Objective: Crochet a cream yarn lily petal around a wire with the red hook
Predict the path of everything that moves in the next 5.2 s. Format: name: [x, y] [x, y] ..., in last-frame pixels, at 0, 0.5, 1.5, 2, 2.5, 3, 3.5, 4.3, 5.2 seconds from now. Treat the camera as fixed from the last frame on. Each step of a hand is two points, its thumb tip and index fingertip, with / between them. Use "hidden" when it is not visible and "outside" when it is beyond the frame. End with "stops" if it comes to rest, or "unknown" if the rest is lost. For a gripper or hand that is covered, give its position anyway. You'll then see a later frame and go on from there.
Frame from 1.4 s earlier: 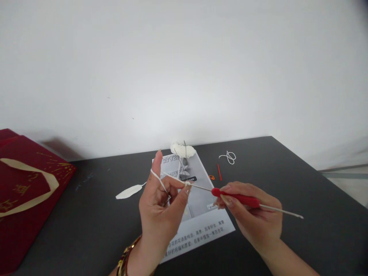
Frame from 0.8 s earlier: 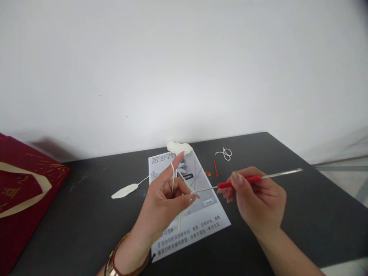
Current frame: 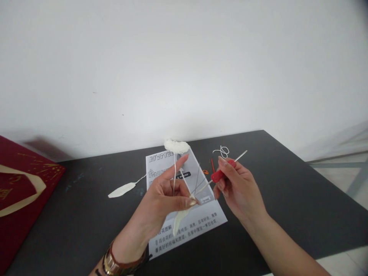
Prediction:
red-handled crochet hook: [224, 171] [226, 170] [222, 174] [211, 181] [212, 179] [208, 176] [211, 178] [207, 178] [220, 174]
cream crochet petal on wire: [181, 215] [181, 212] [185, 210] [192, 202] [195, 201] [196, 197] [197, 192] [193, 200] [190, 208]
left hand: [197, 200]/[187, 157] [196, 195]/[183, 154] [192, 188]/[168, 150] [192, 181]/[167, 155] [195, 183]/[169, 157] [194, 180]/[170, 155] [193, 181]/[166, 155] [191, 182]/[169, 152] [191, 189]/[175, 156]
right hand: [220, 159]/[223, 172] [224, 160]/[224, 174] [219, 167]/[218, 172] [200, 180]/[195, 174] [195, 182]/[198, 174] [200, 176]/[201, 172] [199, 177]/[199, 175] [204, 174]/[199, 173] [216, 170]/[214, 178]

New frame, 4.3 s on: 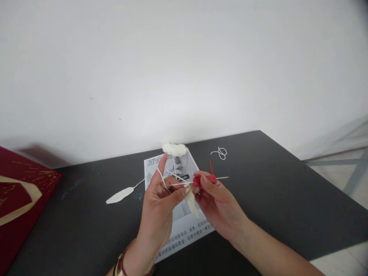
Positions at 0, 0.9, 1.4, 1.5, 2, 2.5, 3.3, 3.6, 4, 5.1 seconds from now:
red-handled crochet hook: [205, 180] [216, 176] [228, 176] [229, 177] [235, 181] [235, 182] [234, 183] [229, 176] [240, 186] [241, 190]
cream crochet petal on wire: [191, 203] [188, 211] [188, 210] [188, 209] [188, 206] [188, 207] [188, 205] [189, 207] [190, 206] [192, 210]
left hand: [188, 185]/[166, 156] [189, 191]/[172, 160] [188, 190]/[171, 160] [189, 190]/[171, 160] [189, 188]/[168, 158] [189, 187]/[171, 160] [189, 187]/[169, 160] [189, 188]/[171, 161] [191, 187]/[171, 160] [194, 190]/[178, 164]
right hand: [201, 176]/[197, 176] [213, 171]/[211, 180] [222, 172]/[220, 178] [224, 174]/[221, 179] [228, 179]/[223, 183] [227, 180]/[223, 184] [225, 183]/[221, 184] [224, 171]/[221, 179] [224, 179]/[226, 184] [225, 182]/[224, 192]

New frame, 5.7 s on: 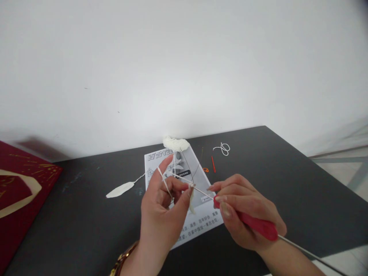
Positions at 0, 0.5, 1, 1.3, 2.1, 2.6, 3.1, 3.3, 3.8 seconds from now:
red-handled crochet hook: [248, 219] [229, 194] [210, 223] [234, 210] [252, 182] [238, 173] [240, 180] [235, 178] [222, 176]
cream crochet petal on wire: [191, 201] [190, 200] [185, 194] [189, 193] [190, 223] [188, 224] [191, 219] [192, 216] [197, 199]
left hand: [194, 186]/[171, 157] [188, 183]/[161, 155] [187, 183]/[143, 155] [188, 182]/[144, 153] [199, 202]/[183, 156] [200, 204]/[186, 156] [198, 199]/[182, 156] [199, 197]/[182, 155] [194, 186]/[166, 156]
right hand: [219, 204]/[216, 209] [211, 194]/[207, 189] [204, 216]/[191, 209] [213, 205]/[209, 199] [241, 183]/[236, 187] [234, 170]/[233, 176] [232, 181]/[232, 183] [227, 179]/[227, 181] [215, 174]/[213, 176]

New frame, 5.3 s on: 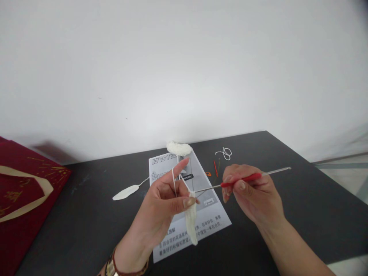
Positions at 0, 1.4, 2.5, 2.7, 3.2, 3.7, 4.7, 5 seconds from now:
red-handled crochet hook: [243, 180] [249, 192] [248, 191] [248, 192] [249, 194] [243, 187] [225, 181] [223, 181]
cream crochet petal on wire: [191, 220] [181, 238] [186, 235] [183, 236] [182, 241] [187, 228] [198, 210] [199, 209]
left hand: [194, 198]/[187, 161] [195, 223]/[204, 182] [199, 221]/[204, 179] [197, 224]/[204, 182] [197, 232]/[208, 191] [198, 218]/[200, 173] [199, 191]/[181, 157] [199, 189]/[182, 158]
right hand: [236, 183]/[232, 181] [240, 205]/[236, 203] [239, 202]/[236, 198] [238, 205]/[235, 202] [242, 208]/[236, 204] [236, 195]/[232, 192] [216, 180]/[214, 180] [215, 180]/[213, 180]

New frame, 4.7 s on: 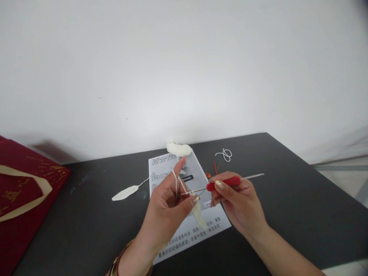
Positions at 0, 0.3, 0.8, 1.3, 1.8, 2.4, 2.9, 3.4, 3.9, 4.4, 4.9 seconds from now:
red-handled crochet hook: [224, 183] [223, 183] [229, 182] [235, 183] [242, 191] [218, 180] [216, 179] [224, 176] [221, 177] [218, 178] [215, 178]
cream crochet petal on wire: [197, 212] [198, 211] [194, 220] [187, 231] [181, 241] [198, 212] [197, 211] [196, 216] [197, 218] [195, 214] [198, 215]
left hand: [199, 194]/[181, 159] [198, 191]/[181, 160] [195, 199]/[182, 160] [193, 205]/[189, 164] [191, 218]/[199, 178] [201, 194]/[191, 163] [201, 196]/[191, 165] [202, 203]/[196, 169] [202, 205]/[195, 168] [201, 205]/[194, 167] [205, 203]/[193, 166]
right hand: [215, 183]/[213, 183] [214, 182]/[212, 182] [222, 183]/[220, 181] [228, 187]/[225, 185] [235, 198]/[231, 196] [210, 177]/[207, 178] [211, 174]/[207, 179] [219, 172]/[219, 182] [216, 172]/[215, 179] [214, 174]/[212, 181] [213, 170]/[211, 178]

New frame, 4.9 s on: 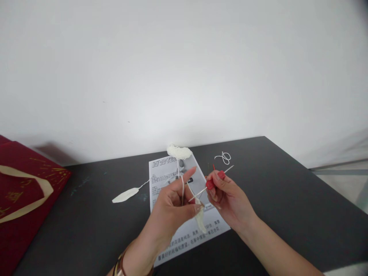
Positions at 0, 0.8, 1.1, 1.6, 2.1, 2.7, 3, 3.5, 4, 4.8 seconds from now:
red-handled crochet hook: [216, 180] [212, 178] [212, 179] [215, 177] [218, 177] [217, 178] [216, 177] [218, 178] [218, 176] [226, 177]
cream crochet petal on wire: [200, 216] [203, 209] [204, 208] [203, 209] [200, 214] [200, 208] [202, 207] [202, 205] [201, 202] [196, 210]
left hand: [206, 205]/[194, 168] [204, 196]/[192, 168] [205, 195]/[191, 169] [203, 196]/[193, 167] [206, 199]/[195, 167] [204, 197]/[193, 165] [205, 195]/[194, 165] [204, 192]/[194, 165] [204, 189]/[193, 162] [201, 195]/[194, 169]
right hand: [213, 173]/[212, 181] [208, 174]/[208, 177] [207, 174]/[207, 178] [210, 171]/[210, 176] [214, 170]/[212, 178] [212, 171]/[210, 178] [213, 170]/[211, 178] [215, 171]/[213, 179] [215, 171]/[211, 178] [222, 173]/[219, 181]

